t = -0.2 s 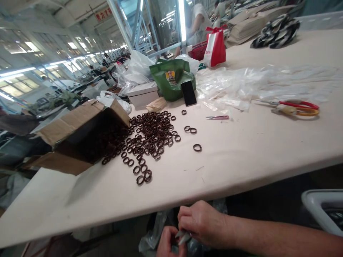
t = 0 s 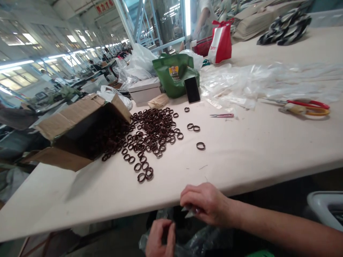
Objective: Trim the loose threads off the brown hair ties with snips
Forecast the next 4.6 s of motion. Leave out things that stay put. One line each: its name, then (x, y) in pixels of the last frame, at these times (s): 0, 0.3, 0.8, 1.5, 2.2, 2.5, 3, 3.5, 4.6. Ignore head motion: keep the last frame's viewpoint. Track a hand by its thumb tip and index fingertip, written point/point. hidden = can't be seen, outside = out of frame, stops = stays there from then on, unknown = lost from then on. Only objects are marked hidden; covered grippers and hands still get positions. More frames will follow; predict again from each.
small metal thread snips: (190, 211) (200, 179) (212, 169) (213, 167) (200, 179) (192, 194) (207, 193) (213, 191) (207, 201)
brown hair tie: (150, 173) (149, 173) (157, 185) (146, 190) (194, 184) (192, 201) (198, 208) (204, 212) (202, 210)
left hand: (166, 220)/(167, 219) (151, 178)/(149, 175) (158, 191)/(158, 189) (145, 193)/(144, 193) (194, 221)/(191, 221) (194, 213)/(181, 201) (195, 207)/(192, 201) (204, 205)/(203, 211) (202, 203)/(197, 203)
right hand: (195, 210)/(185, 210) (204, 180)/(194, 178) (216, 171)/(208, 170) (209, 168)/(205, 169) (196, 184)/(193, 185) (195, 198)/(191, 195) (204, 209)/(202, 200) (210, 211)/(204, 205) (212, 206)/(213, 213)

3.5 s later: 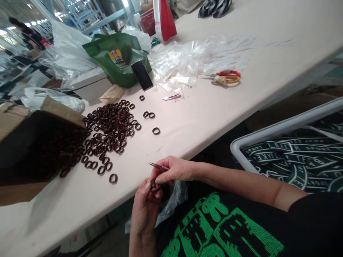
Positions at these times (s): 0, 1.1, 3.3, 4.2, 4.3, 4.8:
small metal thread snips: (159, 167) (158, 176) (172, 143) stops
pile of brown hair ties: (108, 130) (108, 130) (108, 130) (115, 130) stops
left hand: (151, 181)/(154, 185) (151, 180)/(152, 181) (126, 161)/(122, 152) (118, 163)/(115, 154) (112, 161)/(108, 153) (121, 149)/(118, 142)
right hand: (154, 184)/(154, 181) (161, 178)/(164, 183) (169, 145)/(171, 147) stops

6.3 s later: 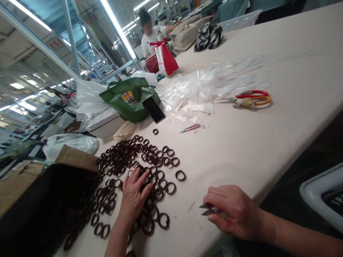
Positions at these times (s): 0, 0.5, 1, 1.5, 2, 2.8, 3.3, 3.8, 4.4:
small metal thread snips: (210, 210) (211, 209) (210, 208) (211, 207) (209, 206) (190, 197) (207, 195) stops
left hand: (148, 183)/(148, 172) (106, 209)/(113, 199) (97, 216)/(104, 204) (117, 216)/(115, 207) (135, 225)/(136, 223) (130, 202)/(130, 200) (146, 207)/(145, 203) (142, 207)/(137, 204) (131, 211)/(133, 209)
right hand: (209, 215)/(209, 210) (208, 212)/(207, 207) (210, 212)/(206, 205) (210, 210)/(205, 205) (209, 209)/(205, 205) (190, 203)/(193, 206) (208, 202)/(208, 201) (208, 204)/(207, 201) (208, 201)/(207, 199)

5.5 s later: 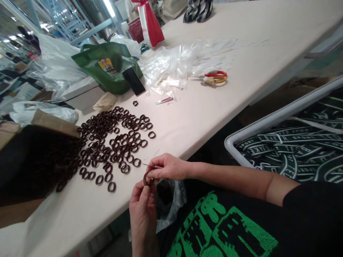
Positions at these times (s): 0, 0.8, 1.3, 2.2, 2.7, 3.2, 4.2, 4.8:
small metal thread snips: (153, 166) (154, 177) (155, 179) (153, 173) (155, 173) (152, 130) (147, 118) (147, 118)
brown hair tie: (148, 178) (140, 181) (146, 180) (148, 183) (153, 192) hidden hidden hidden
left hand: (146, 185)/(145, 183) (143, 187)/(139, 189) (148, 185)/(145, 186) (142, 192)/(137, 189) (151, 197)/(151, 192) (122, 203)/(122, 198) (122, 176)/(123, 171) (121, 163)/(121, 163)
right hand: (147, 178)/(148, 178) (153, 183)/(162, 182) (154, 183)/(163, 178) (145, 183)/(152, 183) (149, 181)/(156, 182) (145, 134)/(151, 136) (142, 121)/(147, 123) (142, 120)/(147, 123)

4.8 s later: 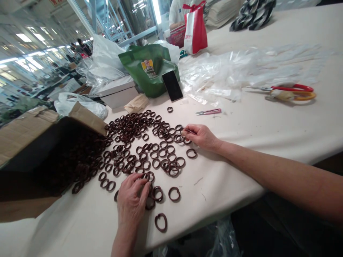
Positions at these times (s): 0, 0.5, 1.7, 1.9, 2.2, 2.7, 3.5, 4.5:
small metal thread snips: (189, 131) (189, 132) (187, 155) (187, 190) (201, 211) (208, 208) (203, 207) (205, 226)
brown hair tie: (149, 177) (150, 177) (158, 176) (161, 194) (175, 220) (197, 229) (182, 238) (196, 241)
left hand: (149, 183)/(148, 183) (152, 179)/(153, 177) (161, 186)/(161, 188) (166, 198)/(164, 190) (182, 220)/(177, 206) (201, 240)/(196, 238) (178, 243)/(174, 236) (193, 242)/(189, 244)
right hand: (183, 134)/(186, 138) (183, 134)/(186, 138) (178, 161)/(178, 161) (178, 204)/(167, 189) (197, 233)/(176, 214) (203, 234)/(196, 228) (205, 209)/(207, 229) (206, 238)/(216, 237)

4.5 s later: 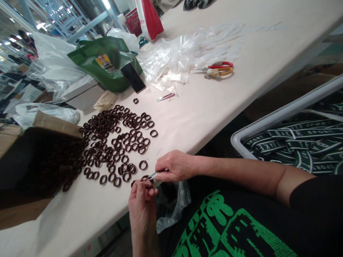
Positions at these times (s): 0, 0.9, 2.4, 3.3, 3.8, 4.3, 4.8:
small metal thread snips: (156, 173) (157, 175) (136, 147) (135, 127) (136, 125) (135, 123) (137, 119)
pile of brown hair ties: (114, 141) (114, 141) (114, 141) (119, 141) (116, 139) (121, 142) (121, 142)
left hand: (142, 181)/(146, 186) (151, 184)/(151, 189) unknown
right hand: (155, 179)/(164, 178) (157, 179)/(165, 174) (130, 151)/(134, 152) (130, 128)/(135, 132) (130, 126)/(135, 131) (129, 125)/(134, 130) (129, 120)/(134, 126)

